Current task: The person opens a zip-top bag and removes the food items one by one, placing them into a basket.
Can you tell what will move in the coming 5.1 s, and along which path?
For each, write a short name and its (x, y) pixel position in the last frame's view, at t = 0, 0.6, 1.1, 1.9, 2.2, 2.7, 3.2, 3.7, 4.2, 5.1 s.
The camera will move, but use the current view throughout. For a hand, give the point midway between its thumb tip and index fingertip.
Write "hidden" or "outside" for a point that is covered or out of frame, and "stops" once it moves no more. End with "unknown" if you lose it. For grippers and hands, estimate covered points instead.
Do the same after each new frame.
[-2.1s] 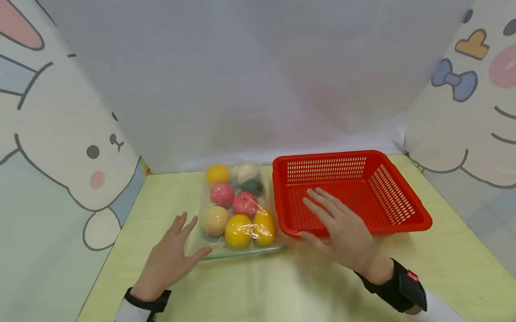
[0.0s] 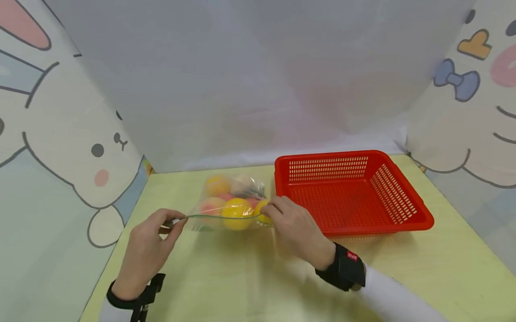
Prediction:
round yellow orange: (237, 214) (236, 207) (229, 213) (231, 227) stops
yellow mango: (262, 211) (265, 206) (259, 212) (268, 221) stops
left hand: (190, 220) (192, 200) (180, 200) (193, 205) (195, 207) (196, 209) (195, 206) (189, 205) stops
right hand: (268, 217) (269, 207) (265, 207) (228, 222) (207, 213) (202, 216) (222, 217) (247, 220) (274, 220) (287, 224)

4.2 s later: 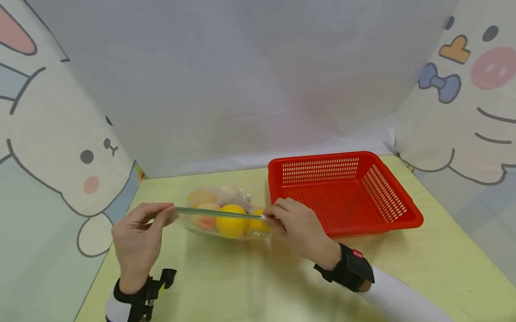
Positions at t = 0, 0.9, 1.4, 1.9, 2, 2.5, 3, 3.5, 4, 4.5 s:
clear zip-top bag: (226, 215) (228, 216) (227, 216) (229, 220) (229, 219) (224, 219) (223, 218) (225, 220) (225, 221) (232, 225)
round yellow orange: (232, 222) (232, 222) (232, 222) (232, 222) (232, 222) (232, 222) (227, 244) (228, 237) (233, 244) (274, 230)
left hand: (178, 207) (182, 206) (185, 209) (194, 213) (194, 212) (196, 212) (200, 214) (216, 220) (218, 220) (219, 216)
right hand: (269, 222) (282, 226) (257, 222) (261, 202) (261, 205) (238, 231) (231, 246) (230, 236) (236, 246) (271, 231)

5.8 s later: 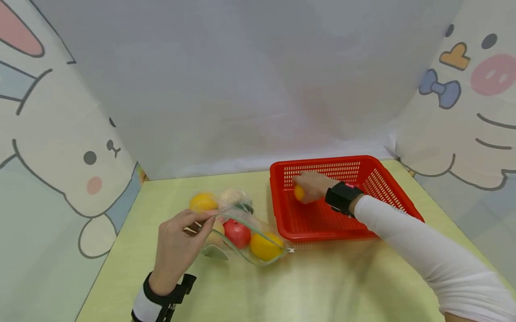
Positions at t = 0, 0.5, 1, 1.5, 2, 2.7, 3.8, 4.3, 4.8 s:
yellow mango: (266, 246) (266, 246) (266, 246) hidden hidden hidden (303, 199) (326, 183) (325, 190)
right hand: (301, 194) (297, 197) (267, 199) (246, 249) (255, 255) (257, 252) (304, 205) (325, 186) (323, 190)

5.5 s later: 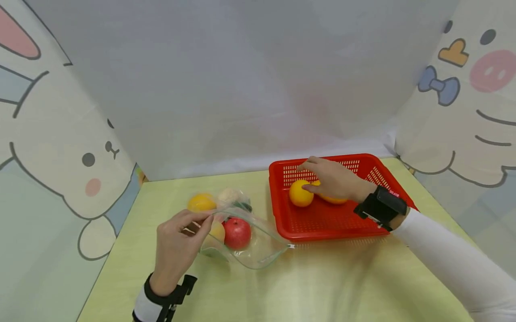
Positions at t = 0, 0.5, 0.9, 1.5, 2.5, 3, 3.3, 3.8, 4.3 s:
clear zip-top bag: (237, 227) (234, 227) (228, 222) (227, 219) (224, 219) (232, 225) stops
red pomegranate: (236, 233) (236, 233) (236, 233) (229, 235) (243, 243) (295, 211) (323, 183) (346, 178) (347, 183)
right hand: (305, 181) (257, 237) (241, 243) (225, 232) (244, 247) (295, 215) (324, 185) (349, 178) (350, 186)

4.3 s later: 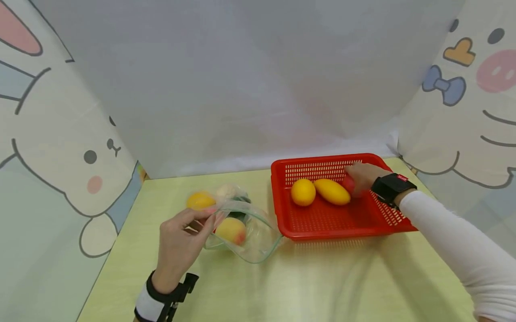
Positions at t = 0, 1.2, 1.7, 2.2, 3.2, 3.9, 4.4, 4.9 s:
red pomegranate: (350, 183) (359, 188) stops
pale yellow peach: (231, 231) (231, 231) (222, 233) (223, 227) (266, 244) (299, 205) (298, 213) (301, 220)
right hand: (353, 186) (252, 244) (225, 231) (225, 233) (265, 245) (301, 209) (298, 215) (271, 207)

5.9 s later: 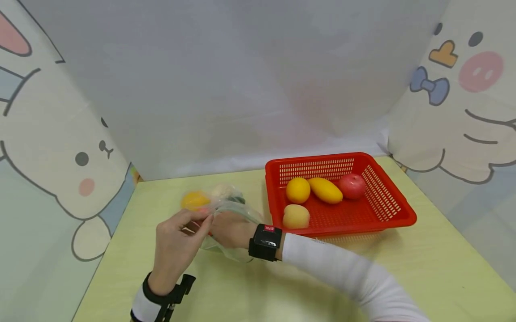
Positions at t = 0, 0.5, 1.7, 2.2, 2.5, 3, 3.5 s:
clear zip-top bag: (224, 215) (223, 214) (221, 219) (229, 224) stops
red apple: hidden hidden (238, 245) (291, 222) (306, 204) (316, 210) (318, 211)
right hand: (220, 231) (218, 229) (240, 254) (290, 231) (305, 213) (316, 213) (308, 203)

